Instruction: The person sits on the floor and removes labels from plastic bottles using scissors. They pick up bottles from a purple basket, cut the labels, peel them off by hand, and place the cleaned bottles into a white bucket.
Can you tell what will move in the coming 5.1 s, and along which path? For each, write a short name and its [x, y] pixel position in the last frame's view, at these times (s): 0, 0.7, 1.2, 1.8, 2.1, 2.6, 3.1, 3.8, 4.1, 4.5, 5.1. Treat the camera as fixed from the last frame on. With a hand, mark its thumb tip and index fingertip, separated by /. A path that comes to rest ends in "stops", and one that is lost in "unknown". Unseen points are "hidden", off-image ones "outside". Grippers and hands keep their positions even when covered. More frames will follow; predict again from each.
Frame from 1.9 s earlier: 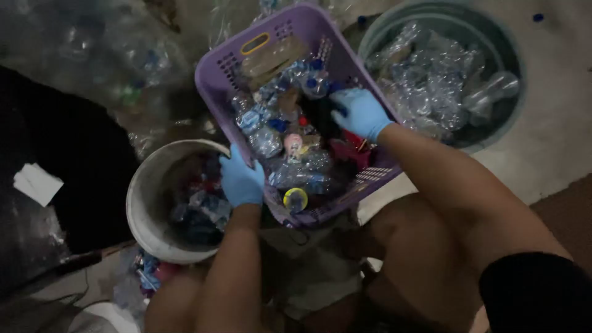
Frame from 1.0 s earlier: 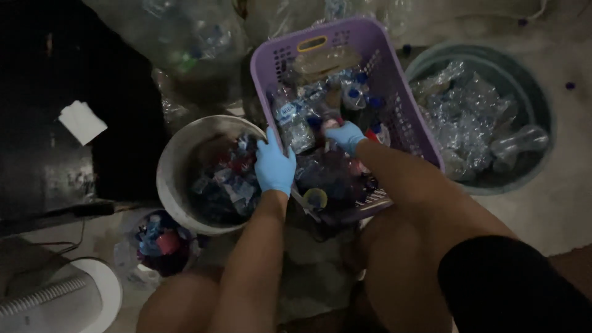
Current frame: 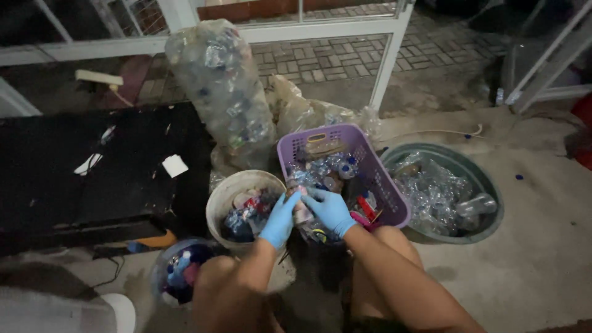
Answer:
small clear plastic drink bottle: [301, 205] [276, 195] [276, 192] [265, 179] [249, 165] [261, 162] [261, 163] [258, 160] stops
dark-handled metal scissors: [311, 229] [305, 229] [303, 228] [308, 223] [303, 194] [296, 192] [294, 197] stops
pink and orange bottle label: [300, 203] [274, 191] [276, 188] [264, 176] [248, 162] [260, 159] [259, 159] [256, 156] stops
left hand: [306, 189]/[298, 184] [289, 190]/[274, 183] [285, 187]/[278, 181] [274, 177]/[266, 174] [251, 163]/[249, 163] [258, 162]/[255, 163] [261, 163]/[255, 163] [260, 160]/[254, 158] [255, 159]/[253, 158] stops
right hand: [301, 198]/[305, 190] [315, 240]/[322, 237] [310, 243]/[314, 236] [318, 236]/[321, 227] [306, 200]/[302, 190] [294, 205]/[291, 198] [298, 201]/[295, 203] [294, 203]/[292, 212] [293, 203]/[290, 212] [293, 203]/[291, 212] [292, 205]/[294, 215]

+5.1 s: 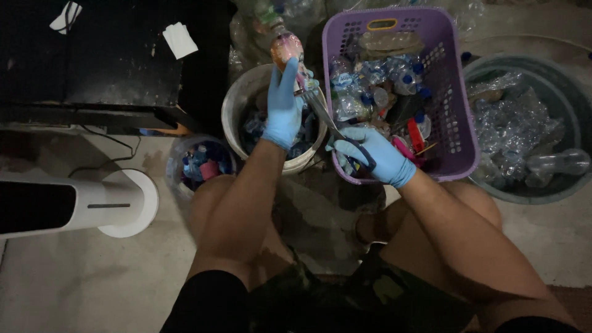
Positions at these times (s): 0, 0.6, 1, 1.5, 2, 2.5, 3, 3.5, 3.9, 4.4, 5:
small clear plastic drink bottle: [291, 63] [290, 62] [289, 62] [292, 63] [294, 62] [310, 64] [290, 60] stops
dark-handled metal scissors: [337, 132] [335, 133] [335, 133] [336, 136] [338, 135] [369, 114] [336, 134] [335, 133] [337, 131] [369, 133] [339, 131]
pink and orange bottle label: [289, 55] [287, 54] [287, 54] [291, 57] [293, 55] [310, 61] [289, 53] stops
left hand: [292, 62]/[288, 51] [293, 63]/[283, 51] [293, 64]/[284, 51] [297, 66]/[285, 56] [292, 64]/[283, 54] [306, 64]/[292, 51] [272, 64]/[284, 68] [279, 64]/[283, 63] [291, 60]/[277, 53] [281, 65]/[278, 57] [286, 65]/[277, 56]
right hand: [334, 143]/[333, 155] [333, 143]/[332, 154] [335, 142]/[328, 151] [336, 147]/[329, 153] [339, 145]/[329, 151] [377, 117]/[358, 128] [339, 146]/[333, 151] [337, 144]/[328, 144] [341, 141]/[331, 146] [394, 122]/[366, 127] [338, 143]/[335, 151]

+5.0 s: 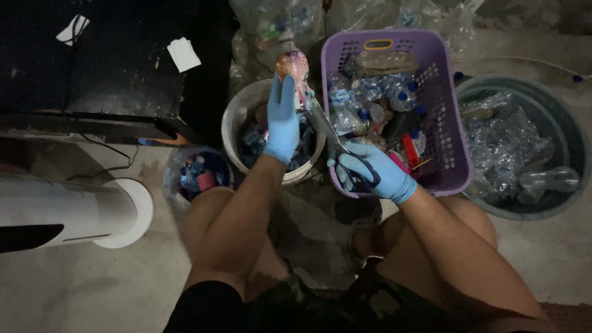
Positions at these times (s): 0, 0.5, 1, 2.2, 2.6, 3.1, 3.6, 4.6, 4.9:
small clear plastic drink bottle: [294, 78] [298, 76] [327, 88] [293, 72] [303, 77] [351, 108] [360, 103] [360, 105] [364, 104]
dark-handled metal scissors: [339, 147] [340, 147] [382, 116] [338, 174] [343, 181] stops
pink and orange bottle label: [293, 70] [298, 70] [329, 85] [292, 67] [303, 70] [352, 105] [361, 99] [360, 101] [366, 100]
left hand: [288, 81]/[279, 73] [297, 81]/[284, 69] [321, 89]/[312, 70] [297, 79]/[292, 72] [306, 83]/[296, 83] [342, 114]/[335, 96] [350, 134]/[349, 125] [338, 120]/[336, 118] [353, 132]/[346, 120]
right hand: [337, 158]/[333, 166] [340, 157]/[335, 167] [362, 145]/[357, 152] [353, 180]/[357, 184] [352, 156]/[355, 154] [346, 121]/[350, 113] [359, 115]/[358, 109] [357, 119]/[356, 112] [361, 120]/[360, 114]

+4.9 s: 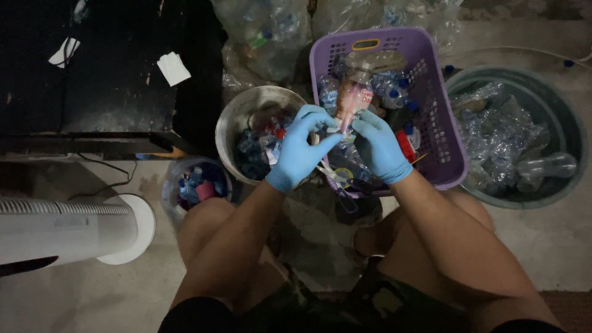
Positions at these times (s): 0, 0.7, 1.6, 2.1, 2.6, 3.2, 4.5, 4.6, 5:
small clear plastic drink bottle: [352, 105] [363, 111] [337, 114] [346, 107] [340, 110] [340, 108] [339, 116] stops
pink and orange bottle label: [352, 102] [364, 106] [336, 112] [347, 104] [339, 107] [337, 106] [330, 117] [328, 117] [325, 115]
left hand: [341, 134]/[333, 122] [315, 113]/[315, 113] [335, 134]/[329, 129] [345, 137]/[331, 119] [331, 127]/[329, 123] [330, 120]/[324, 115] [320, 121]/[308, 118] [321, 122]/[308, 116] [338, 127]/[317, 106]
right hand: [350, 121]/[349, 116] [351, 117]/[352, 121] [337, 126]/[346, 108] [348, 117]/[349, 103] [344, 119]/[348, 103] [352, 116]/[350, 102] [323, 141]/[353, 96] [328, 142]/[349, 101] [345, 130]/[342, 106]

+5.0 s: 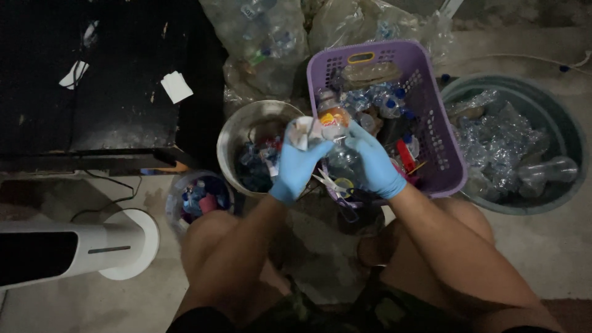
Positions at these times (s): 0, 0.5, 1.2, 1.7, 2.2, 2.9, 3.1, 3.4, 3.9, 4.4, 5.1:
small clear plastic drink bottle: [335, 129] [332, 128] [327, 126] [335, 130] [336, 130] [329, 125] [330, 129] [331, 130] [334, 134] [333, 130] [324, 169]
pink and orange bottle label: [322, 127] [320, 129] [300, 129] [313, 127] [303, 131] [320, 150] [293, 140] [290, 143] [295, 144] [294, 160] [270, 147]
left hand: [334, 138]/[314, 118] [323, 137]/[320, 130] [309, 135]/[310, 127] [308, 127]/[300, 118] [318, 128]/[308, 122] [315, 135]/[306, 115] [309, 131]/[300, 113] [309, 129]/[299, 112] [309, 134]/[299, 120] [303, 127]/[293, 116] [277, 115]/[266, 107]
right hand: [341, 141]/[337, 117] [322, 160]/[344, 109] [330, 144]/[339, 120] [329, 146]/[331, 126] [334, 141]/[343, 124] [318, 151]/[330, 131] [328, 149]/[333, 131] [337, 137]/[340, 119] [324, 147]/[356, 105] [323, 147]/[332, 125] [322, 183]/[323, 165]

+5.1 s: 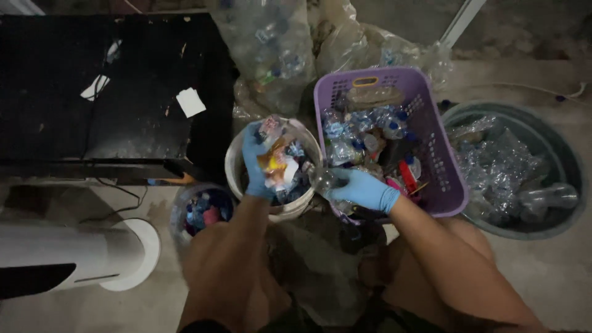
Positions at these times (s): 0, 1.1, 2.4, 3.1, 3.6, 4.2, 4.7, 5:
small clear plastic drink bottle: [328, 182] [341, 176] [326, 161] [346, 136] [483, 123] [477, 163] [483, 149] hidden
left hand: [285, 130]/[274, 122] [326, 172]/[371, 139] [334, 151]/[331, 139] [346, 123]/[335, 105] [319, 154]/[296, 139] [329, 153]/[314, 138] [323, 159]/[311, 142] [323, 161]/[306, 146]
right hand: [326, 195]/[328, 179] [343, 193]/[331, 196] [313, 186]/[321, 170] [335, 159]/[349, 142] [456, 119]/[459, 122] [465, 161]/[470, 174] [473, 149]/[497, 154] [466, 122]/[491, 111]

